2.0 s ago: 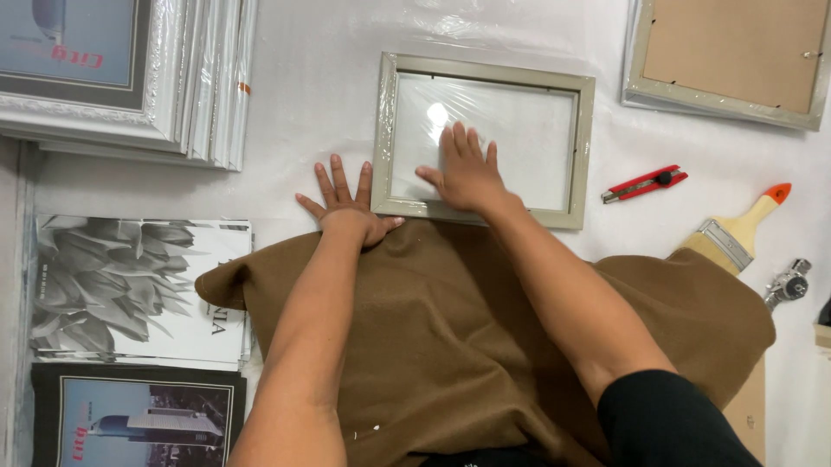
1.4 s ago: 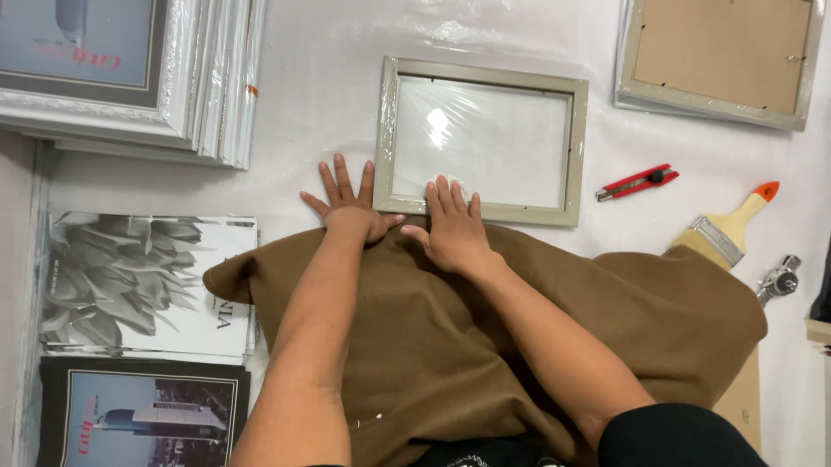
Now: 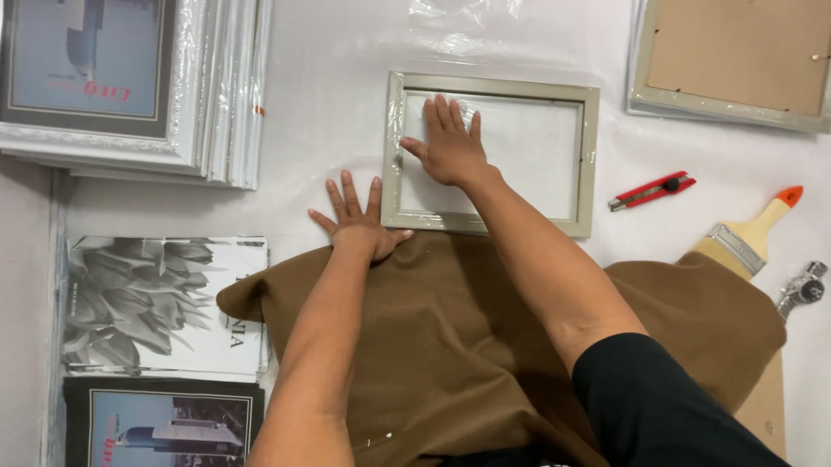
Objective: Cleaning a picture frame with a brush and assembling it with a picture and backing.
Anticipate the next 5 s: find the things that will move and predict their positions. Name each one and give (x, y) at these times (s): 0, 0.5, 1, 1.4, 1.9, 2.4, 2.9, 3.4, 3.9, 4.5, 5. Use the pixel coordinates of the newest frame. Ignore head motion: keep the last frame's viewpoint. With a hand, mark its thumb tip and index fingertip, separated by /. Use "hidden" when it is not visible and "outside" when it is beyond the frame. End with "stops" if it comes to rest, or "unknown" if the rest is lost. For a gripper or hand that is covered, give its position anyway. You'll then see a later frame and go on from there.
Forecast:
small white tissue wad: (448, 108) (565, 126) (466, 130) (557, 148) (560, 162) (562, 176) (565, 189) (561, 192) (557, 196) (567, 117) (532, 192)
left hand: (409, 228)/(373, 179) (410, 229)/(375, 180) (408, 228)/(372, 179) (408, 225)/(373, 176) (403, 227)/(371, 177) (399, 226)/(370, 176) (401, 224)/(366, 176) (387, 222)/(364, 171) (398, 223)/(362, 172) stops
right hand: (403, 135)/(431, 105) (503, 141)/(545, 118) (424, 160)/(456, 125) (497, 153)/(541, 133) (460, 179)/(493, 149) (390, 205)/(428, 161) (518, 200)/(557, 177) (385, 227)/(403, 191) (514, 207)/(545, 185) (517, 135)/(550, 108) (492, 214)/(516, 184)

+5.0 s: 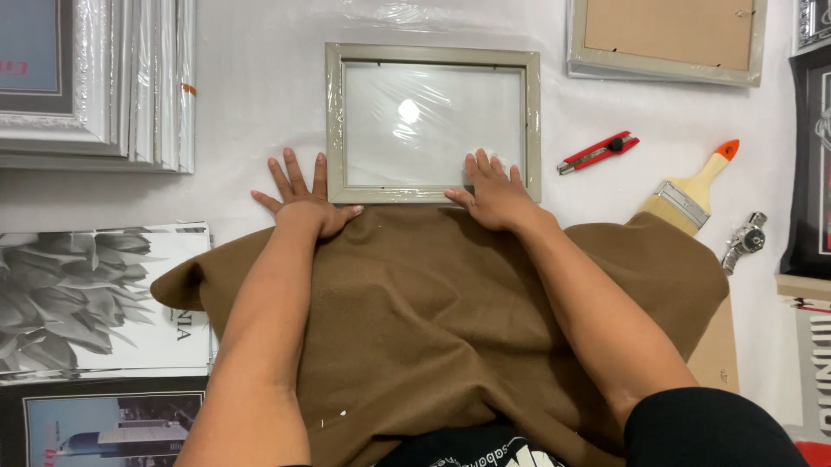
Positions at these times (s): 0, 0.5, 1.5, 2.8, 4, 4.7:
small white tissue wad: (487, 165) (480, 97) (449, 126) hidden hidden (369, 75)
right hand: (450, 188)/(472, 159) (436, 120)/(465, 90) (413, 157)/(441, 119) (391, 136)/(417, 101) (359, 151)/(389, 113) (340, 115)/(360, 70)

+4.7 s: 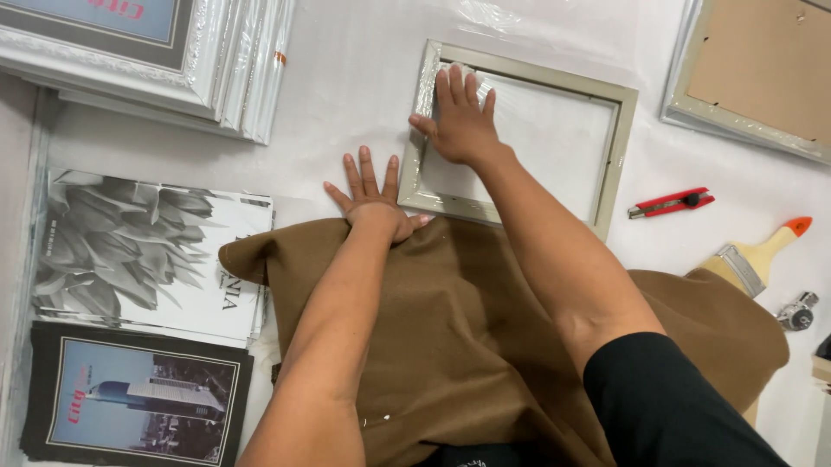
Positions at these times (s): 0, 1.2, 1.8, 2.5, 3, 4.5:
small white tissue wad: (454, 80) hidden hidden hidden (603, 136) (580, 225)
right hand: (416, 116)/(444, 72) (422, 194)/(452, 158) (394, 168)/(427, 135) (410, 124)/(443, 101) (545, 126)/(584, 119) (529, 235)/(563, 216)

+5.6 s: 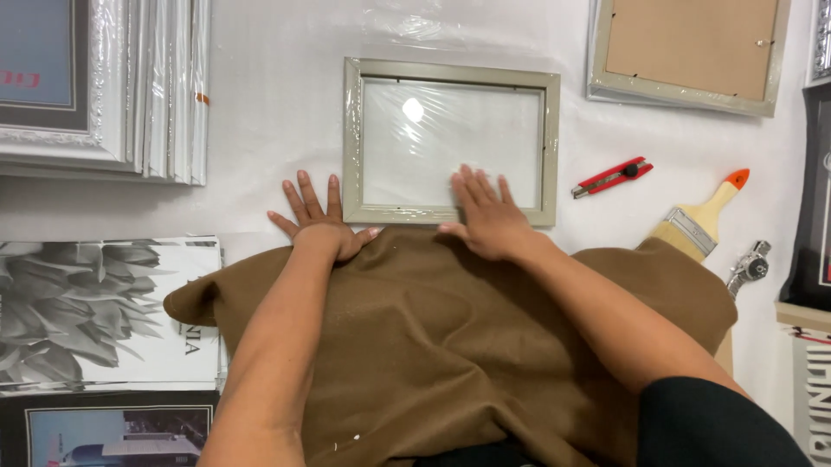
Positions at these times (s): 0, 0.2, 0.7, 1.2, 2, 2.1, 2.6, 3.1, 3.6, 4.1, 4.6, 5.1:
wide paintbrush with orange-tipped handle: (699, 221) (699, 221) (699, 221) (699, 221) (699, 221) (699, 221) (699, 221) (699, 221) (699, 221) (699, 221) (729, 197) (596, 93)
small white tissue wad: (487, 157) (478, 148) (459, 92) (439, 97) (406, 107) (430, 117) (544, 167) (544, 198) (773, 231) (700, 297) hidden hidden
left hand: (374, 224)/(330, 178) (376, 224)/(333, 177) (381, 224)/(334, 178) (363, 221)/(341, 176) (383, 226)/(339, 179) (384, 226)/(338, 180) (382, 222)/(335, 173) (374, 227)/(322, 178) (373, 229)/(325, 182) (352, 224)/(329, 185) (359, 226)/(345, 195) (372, 217)/(351, 186)
right hand: (435, 226)/(456, 176) (444, 194)/(461, 147) (415, 134)/(444, 87) (351, 226)/(377, 174) (371, 136)/(390, 103) (412, 126)/(432, 95) (495, 184)/(521, 157) (501, 209)/(527, 182) (740, 243)/(766, 211) (739, 260)/(736, 262) (717, 201)/(729, 208) (586, 95)/(611, 89)

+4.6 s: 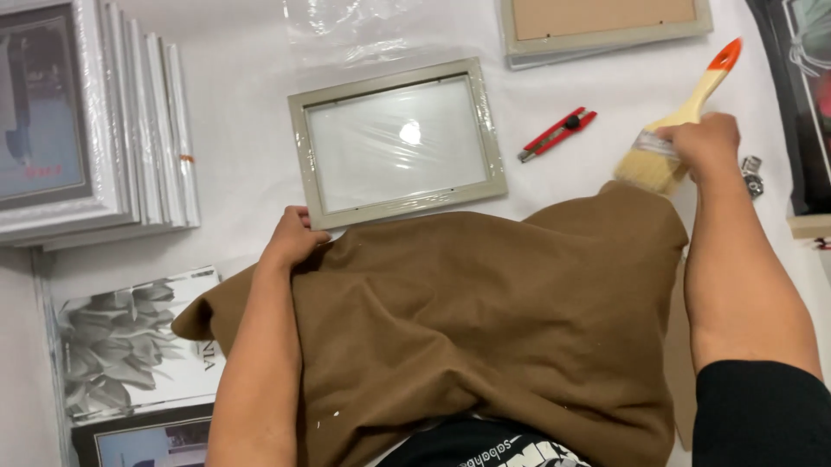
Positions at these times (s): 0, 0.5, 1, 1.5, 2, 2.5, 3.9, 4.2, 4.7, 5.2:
wide paintbrush with orange-tipped handle: (673, 127) (503, 70) (324, 86) (333, 156) (498, 113) (365, 129) (484, 121) (493, 117) (473, 140) (296, 177)
left hand: (323, 239)/(309, 216) (337, 229)/(316, 208) (328, 229)/(299, 205) (336, 227)/(285, 197) (346, 231)/(279, 202) (340, 228)/(277, 196) (351, 231)/(286, 204) (352, 227)/(286, 200) (353, 229)/(287, 201) (340, 226)/(287, 197)
right hand: (666, 135)/(683, 138) (497, 74)/(523, 63) (332, 98)/(341, 82) (335, 170)/(347, 156) (492, 125)/(508, 128) (374, 151)/(364, 136) (499, 137)/(476, 122) (499, 140)/(484, 112) (482, 156)/(472, 141) (306, 183)/(300, 161)

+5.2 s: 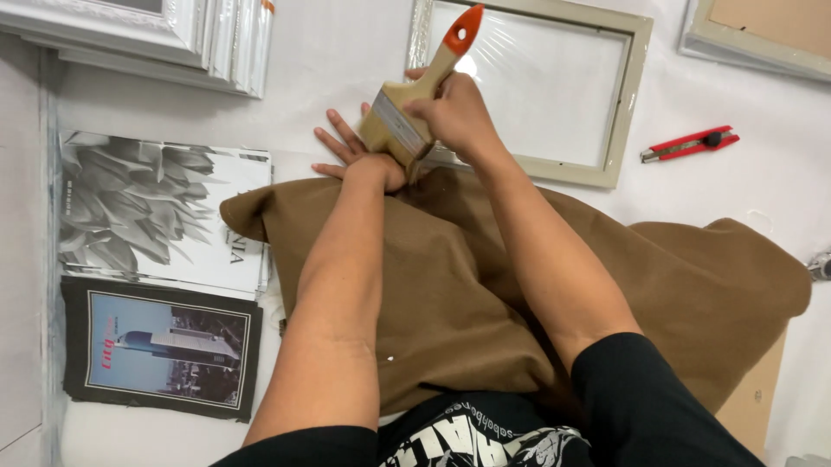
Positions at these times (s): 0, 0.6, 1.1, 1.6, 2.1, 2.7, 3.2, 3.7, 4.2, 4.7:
wide paintbrush with orange-tipped handle: (415, 101) (492, 15) (810, 74) (775, 192) (811, 214) stops
city skyscraper picture print: (161, 349) (161, 349) (161, 349) (161, 349) (161, 349) (211, 345) (213, 357) (245, 361) (339, 258) (545, 109)
left hand: (413, 166)/(363, 108) (421, 171)/(355, 108) (423, 171)/(353, 108) (414, 181)/(345, 118) (304, 265)/(274, 239) (260, 382)/(246, 394) (228, 394)/(255, 401) (235, 393)/(244, 385) (178, 361)/(149, 312) (440, 101)/(410, 76)
right hand: (416, 111)/(412, 78) (492, 23)/outside (802, 83)/outside (803, 179)/(804, 177) (688, 186)/(687, 177) (302, 376)/(268, 356) (304, 388)/(263, 365) (308, 350)/(305, 357) (422, 272)/(429, 268) (656, 149)/(672, 141)

